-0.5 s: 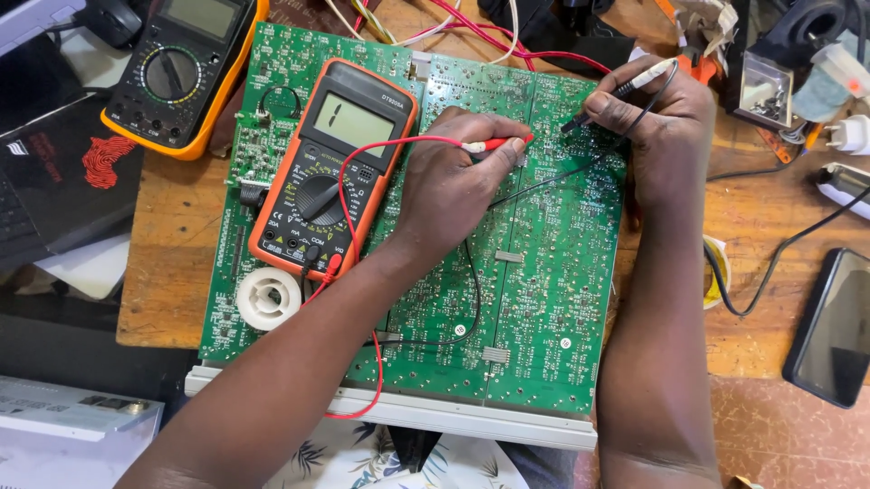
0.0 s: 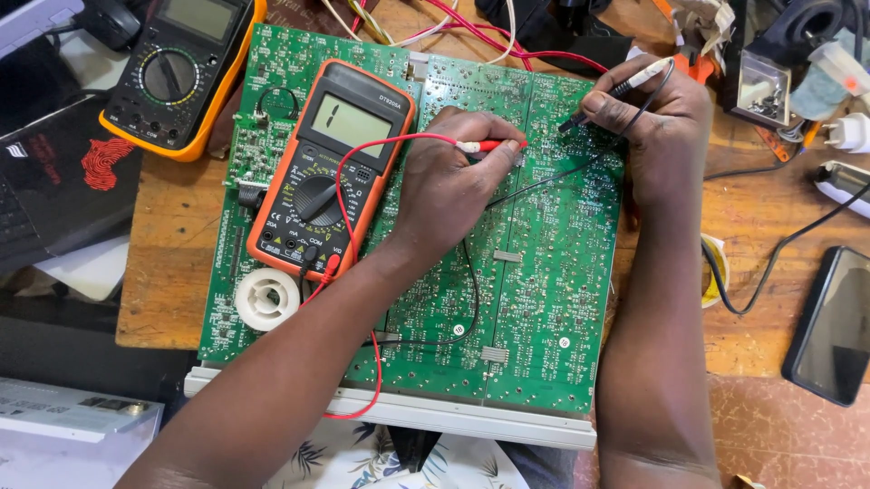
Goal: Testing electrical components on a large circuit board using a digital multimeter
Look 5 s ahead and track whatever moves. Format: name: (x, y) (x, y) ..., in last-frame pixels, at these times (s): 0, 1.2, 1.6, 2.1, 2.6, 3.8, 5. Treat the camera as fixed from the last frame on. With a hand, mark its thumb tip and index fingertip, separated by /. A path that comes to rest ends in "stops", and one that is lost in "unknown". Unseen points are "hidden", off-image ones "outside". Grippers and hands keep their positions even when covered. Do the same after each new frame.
red multimeter probe: (489, 145) (490, 143) (490, 143) (490, 142) (487, 138) (479, 137) (383, 383)
black multimeter probe: (613, 95) (598, 94) (599, 95) (599, 98) (594, 100) (643, 70) (506, 457)
left hand: (513, 146)/(524, 147) (511, 145)/(522, 139) (513, 145)/(523, 137) (513, 140)/(523, 136) (511, 135)/(522, 131) (505, 131)/(516, 130) (395, 372)/(408, 359)
right hand: (583, 102)/(592, 100) (565, 96)/(578, 97) (566, 99)/(579, 99) (569, 103)/(579, 99) (564, 105)/(578, 103) (619, 58)/(634, 63) (477, 438)/(466, 422)

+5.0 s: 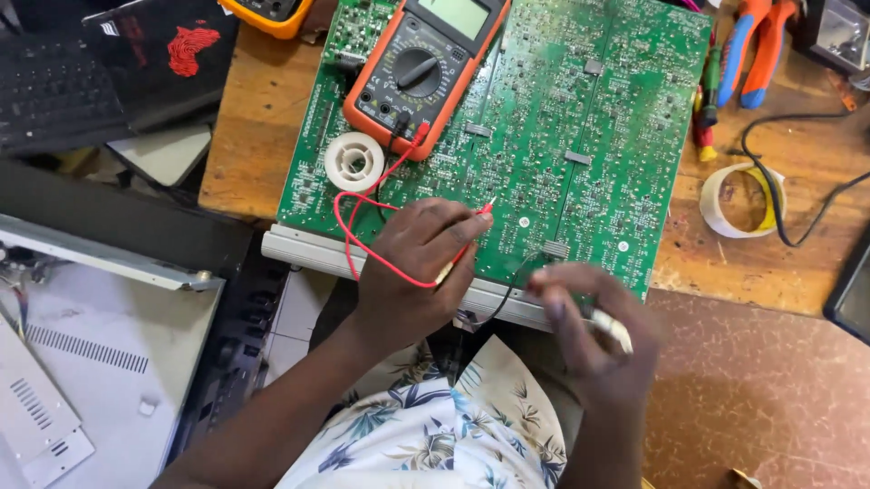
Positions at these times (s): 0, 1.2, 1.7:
black multimeter probe: (578, 311) (534, 244) (533, 244)
right hand: (552, 293)/(539, 283) (514, 230)/(512, 213) (513, 231)/(512, 214)

